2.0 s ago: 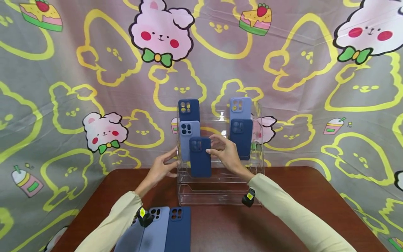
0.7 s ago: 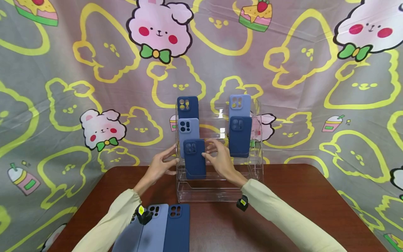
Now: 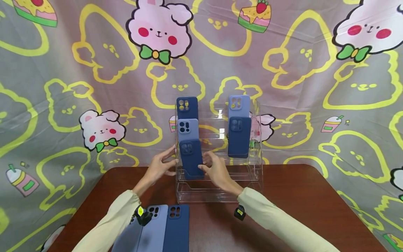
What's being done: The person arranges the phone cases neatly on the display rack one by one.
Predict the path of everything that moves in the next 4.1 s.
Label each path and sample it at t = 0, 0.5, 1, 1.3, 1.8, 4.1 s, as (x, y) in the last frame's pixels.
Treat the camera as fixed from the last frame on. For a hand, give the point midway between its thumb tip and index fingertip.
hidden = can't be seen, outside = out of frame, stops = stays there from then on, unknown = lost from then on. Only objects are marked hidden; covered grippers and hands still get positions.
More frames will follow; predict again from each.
right hand: (199, 162) (201, 163) (229, 157) (245, 155) (264, 151) (260, 158)

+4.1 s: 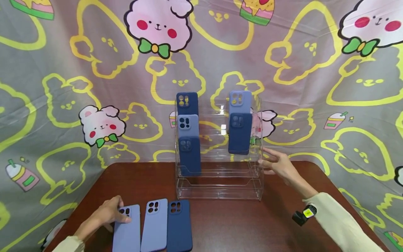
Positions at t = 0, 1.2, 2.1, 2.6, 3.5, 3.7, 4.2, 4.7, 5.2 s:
light blue phone case: hidden (145, 184) (223, 142) (238, 153) stops

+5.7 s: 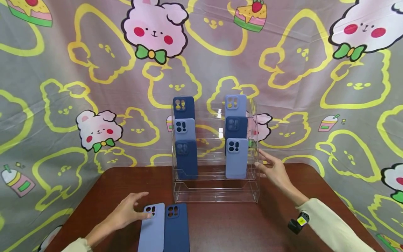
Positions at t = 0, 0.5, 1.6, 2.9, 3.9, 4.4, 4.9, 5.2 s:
light blue phone case: (152, 229) (151, 229) (148, 209) (182, 172) (185, 181) stops
left hand: (151, 204) (152, 217) (145, 188) (177, 157) (181, 168) (179, 167) (169, 176) (168, 188)

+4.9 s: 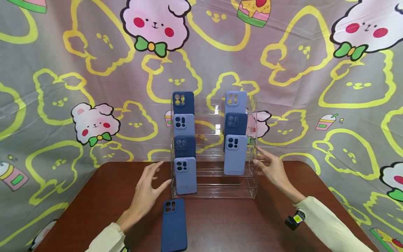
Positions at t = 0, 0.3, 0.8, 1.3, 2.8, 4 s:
dark blue phone case: (174, 225) (174, 225) (174, 225) (174, 228) (217, 165) (239, 177)
left hand: (167, 171) (166, 183) (170, 209) (171, 213) (210, 150) (233, 163)

